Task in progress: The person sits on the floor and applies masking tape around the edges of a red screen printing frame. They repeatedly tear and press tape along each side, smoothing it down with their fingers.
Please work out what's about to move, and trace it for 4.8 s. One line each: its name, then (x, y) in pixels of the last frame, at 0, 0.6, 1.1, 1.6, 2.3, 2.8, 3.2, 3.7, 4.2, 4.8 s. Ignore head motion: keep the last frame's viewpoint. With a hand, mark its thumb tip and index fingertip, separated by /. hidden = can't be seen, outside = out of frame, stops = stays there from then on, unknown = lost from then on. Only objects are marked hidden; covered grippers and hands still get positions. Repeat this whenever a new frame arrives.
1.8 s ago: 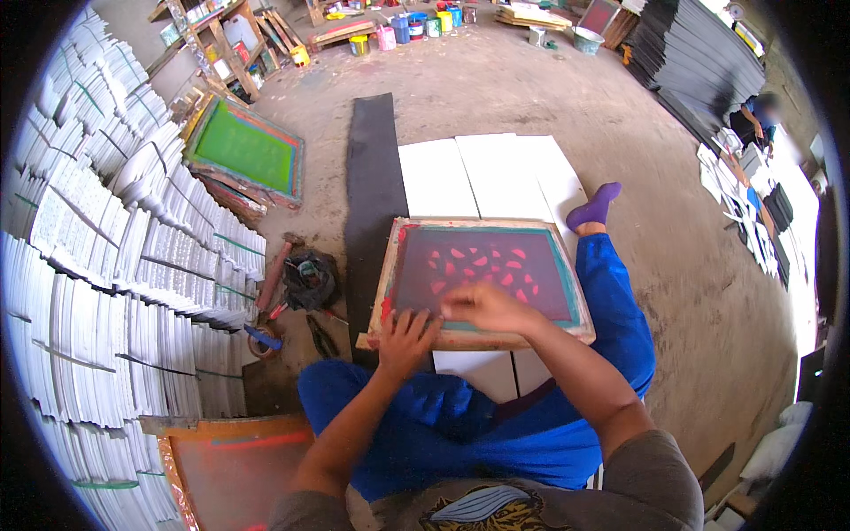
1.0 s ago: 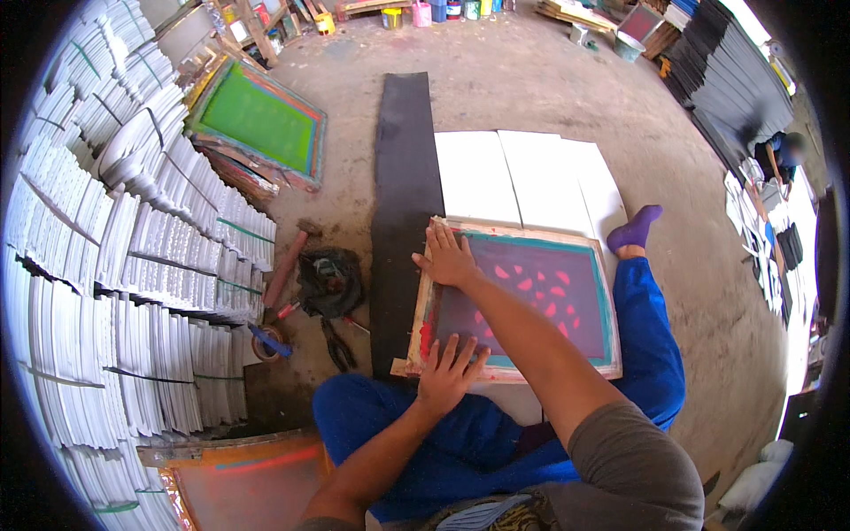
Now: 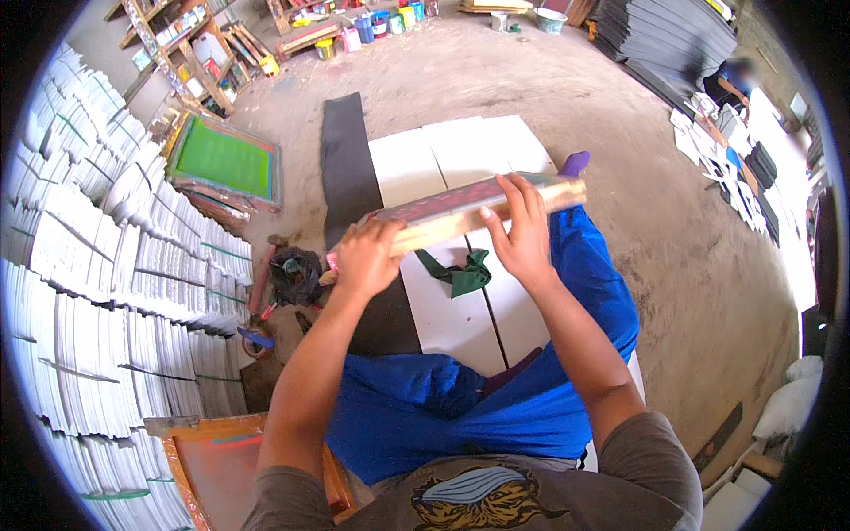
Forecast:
red screen printing frame: (458, 214) (379, 141) (375, 162) (322, 176) (270, 156) (270, 164) (281, 170) (292, 163) (289, 163) (314, 181)
dark green cloth: (462, 275) (438, 271) (435, 270) (412, 252) (413, 301) (413, 337) (411, 201) (444, 299) (448, 278) (450, 190)
left hand: (400, 250)/(400, 226) (341, 241)/(330, 229) (345, 262)/(332, 249) (306, 262)/(294, 252) (264, 228)/(257, 222) (267, 244)/(262, 242) (286, 261)/(279, 258) (288, 261)/(282, 259) (291, 267)/(283, 262) (304, 288)/(297, 279)
right hand: (486, 210)/(503, 178) (454, 294)/(449, 278) (448, 264)/(447, 251) (411, 253)/(408, 245) (383, 336)/(375, 333) (445, 346)/(429, 349) (421, 198)/(411, 190) (471, 299)/(453, 301) (469, 303)/(452, 302) (467, 181)/(464, 172)

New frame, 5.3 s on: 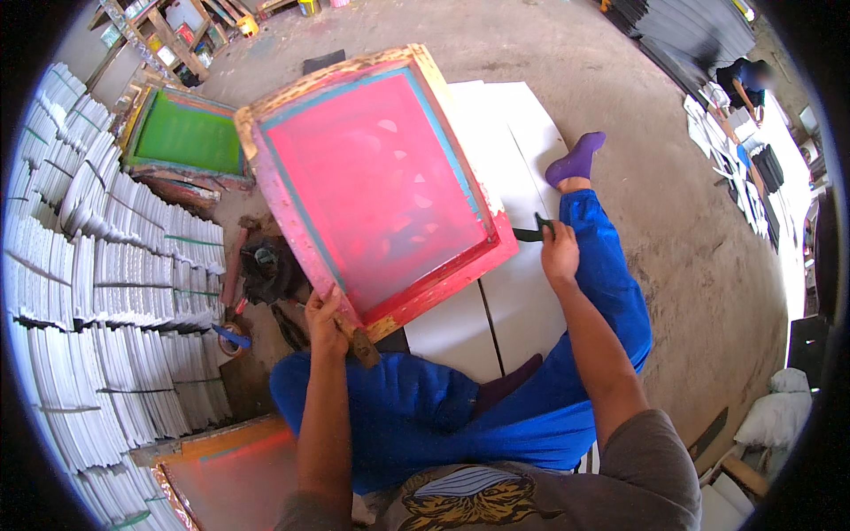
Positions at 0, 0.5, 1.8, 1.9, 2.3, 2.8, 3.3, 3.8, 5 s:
red screen printing frame: (377, 190) (388, 204) (388, 199) (390, 196) (394, 196) (391, 194) (393, 183) (414, 202) (427, 227)
dark green cloth: (534, 231) (532, 259) (458, 267) (433, 272) (435, 275) (476, 252) (496, 245) (683, 270) (623, 258)
left hand: (338, 289)/(336, 280) (352, 289)/(349, 278) (354, 288)/(347, 274) (356, 286)/(350, 273) (362, 289)/(355, 275) (361, 292)/(353, 277) (355, 292)/(347, 279) (346, 294)/(348, 279) (365, 277)/(364, 272)
right hand: (547, 228)/(553, 222) (557, 249)/(566, 243) (431, 291)/(421, 275) (396, 305)/(385, 295) (452, 276)/(442, 269) (498, 262)/(493, 261) (528, 247)/(513, 235) (677, 279)/(679, 270) (620, 233)/(622, 239)

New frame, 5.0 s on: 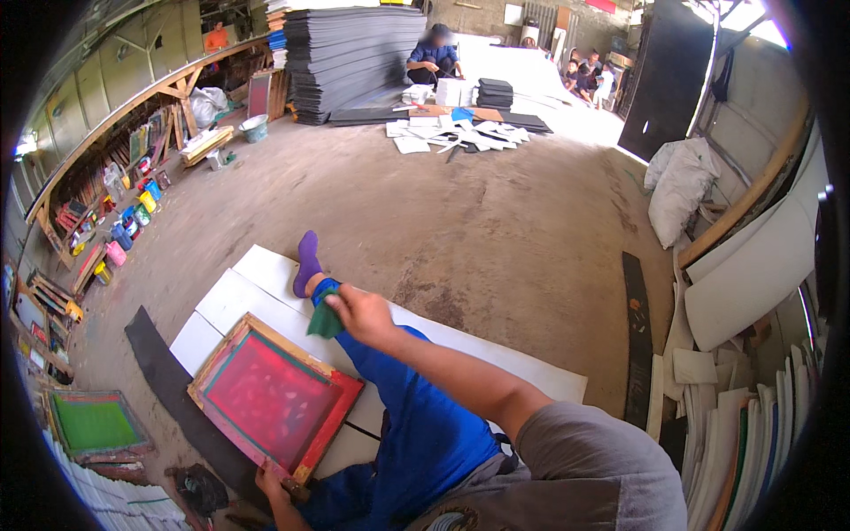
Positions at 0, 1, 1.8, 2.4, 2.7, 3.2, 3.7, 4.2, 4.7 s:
dark green cloth: (325, 316) (229, 482) (235, 465) (236, 474) stops
roll of brown tape: outside outside outside outside outside outside outside (210, 490) (292, 437)
blue utility knife: outside outside outside outside outside outside outside (218, 476) (309, 347)
left hand: (267, 458)/(265, 456) (234, 473)/(235, 469) (258, 465)/(248, 465) (261, 471)/(231, 471) (247, 495)/(236, 499) outside outside (239, 488)/(230, 488) (321, 448)/(304, 450)
right hand: (328, 299)/(341, 298) (287, 476)/(268, 462) (344, 456)/(327, 448) (302, 471)/(288, 460) (276, 502)/(261, 493) outside outside/(243, 524) (227, 484)/(237, 467) (318, 360)/(329, 350)

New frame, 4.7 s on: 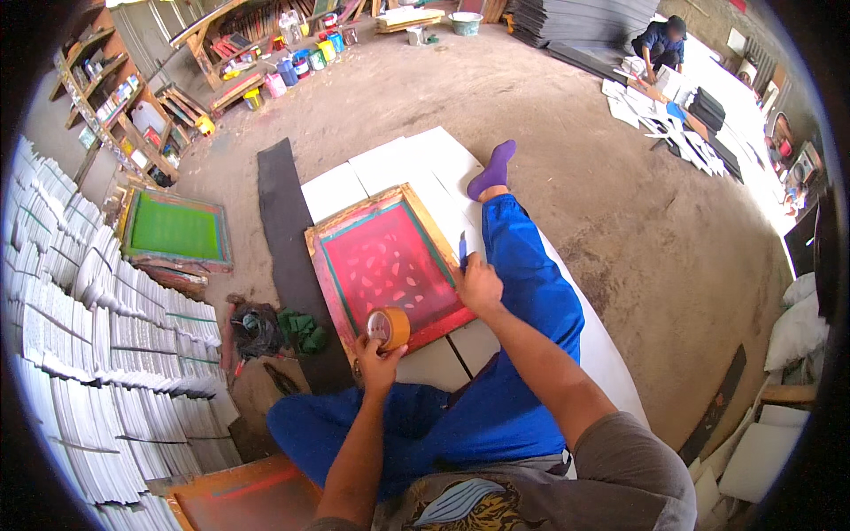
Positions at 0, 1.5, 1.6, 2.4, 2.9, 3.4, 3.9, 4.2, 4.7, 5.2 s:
left hand: (404, 349)/(386, 342) (388, 347)/(378, 335) (390, 347)/(378, 334) (401, 344)/(373, 318) (391, 334)/(370, 310) (369, 332)/(367, 313) (389, 339)/(359, 318) (393, 339)/(362, 320) (395, 342)/(365, 324) (398, 343)/(369, 326)
right hand: (458, 268)/(473, 264) (396, 339)/(394, 311) (399, 339)/(396, 309) (413, 336)/(404, 294) (408, 341)/(403, 300) (407, 346)/(401, 310) (411, 323)/(409, 318) (407, 330)/(404, 322) (408, 331)/(407, 326) (411, 333)/(411, 329)

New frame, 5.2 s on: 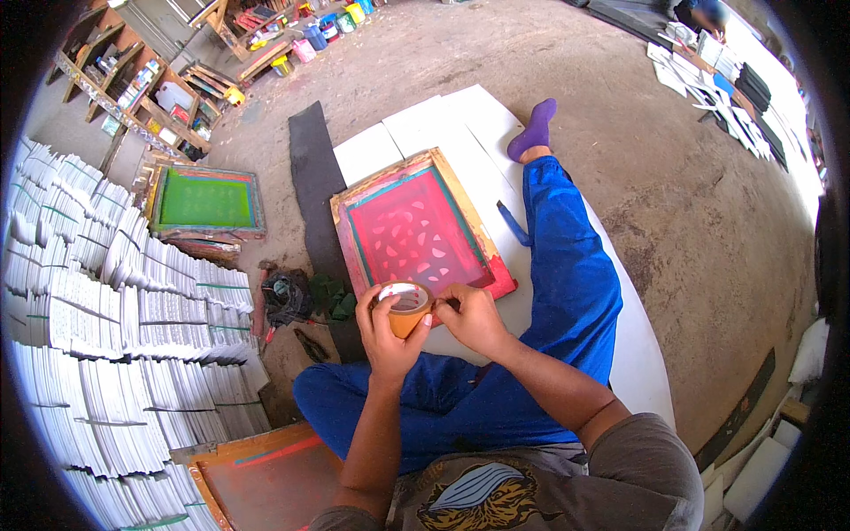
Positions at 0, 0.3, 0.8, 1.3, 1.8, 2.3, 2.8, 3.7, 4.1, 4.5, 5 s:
roll of brown tape: (405, 308) (405, 307) (403, 308) (407, 306) (416, 313) (438, 308) (438, 313) (408, 316) (397, 314) (408, 316) (415, 320)
left hand: (426, 315)/(396, 297) (422, 313)/(392, 295) (422, 313)/(392, 297) (419, 309)/(391, 291) (402, 301)/(403, 291) (446, 323)/(429, 303) (442, 317)/(434, 311) (385, 315)/(383, 316) (373, 316)/(370, 316) (382, 318)/(380, 319) (389, 320)/(386, 321)
right hand: (440, 305)/(441, 300) (441, 299)/(440, 299) (435, 302)/(436, 299) (442, 300)/(444, 298) (441, 300)/(437, 307) (452, 299)/(450, 307) (448, 302)/(447, 307) (448, 313)/(432, 298) (462, 295)/(466, 260) (455, 306)/(471, 275) (467, 288)/(484, 258)

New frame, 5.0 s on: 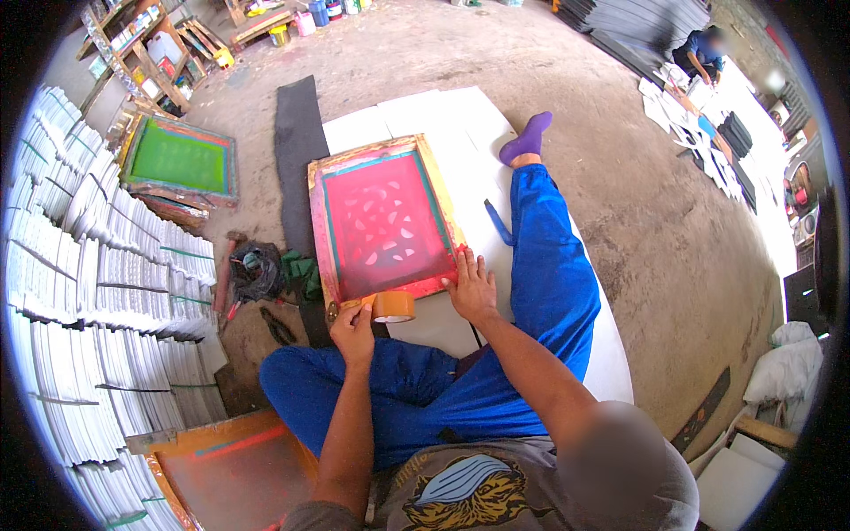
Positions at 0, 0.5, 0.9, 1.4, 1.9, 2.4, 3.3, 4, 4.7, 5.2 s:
roll of brown tape: (393, 307) (399, 306) (416, 297) (461, 288) (495, 245) (497, 281) (498, 273) (489, 271) (487, 271) hidden
left hand: (367, 304)/(363, 305) (366, 305)/(369, 307) (374, 303)/(375, 304) (356, 309)/(357, 314) (333, 289)/(333, 290) (353, 317)/(348, 317) stops
right hand: (445, 279)/(464, 252) (405, 322)/(413, 287) (418, 316)/(414, 280) (463, 305)/(454, 274) (488, 270)/(482, 236) (494, 299)/(492, 271) (497, 293)/(493, 268) (488, 282)/(482, 272) stops

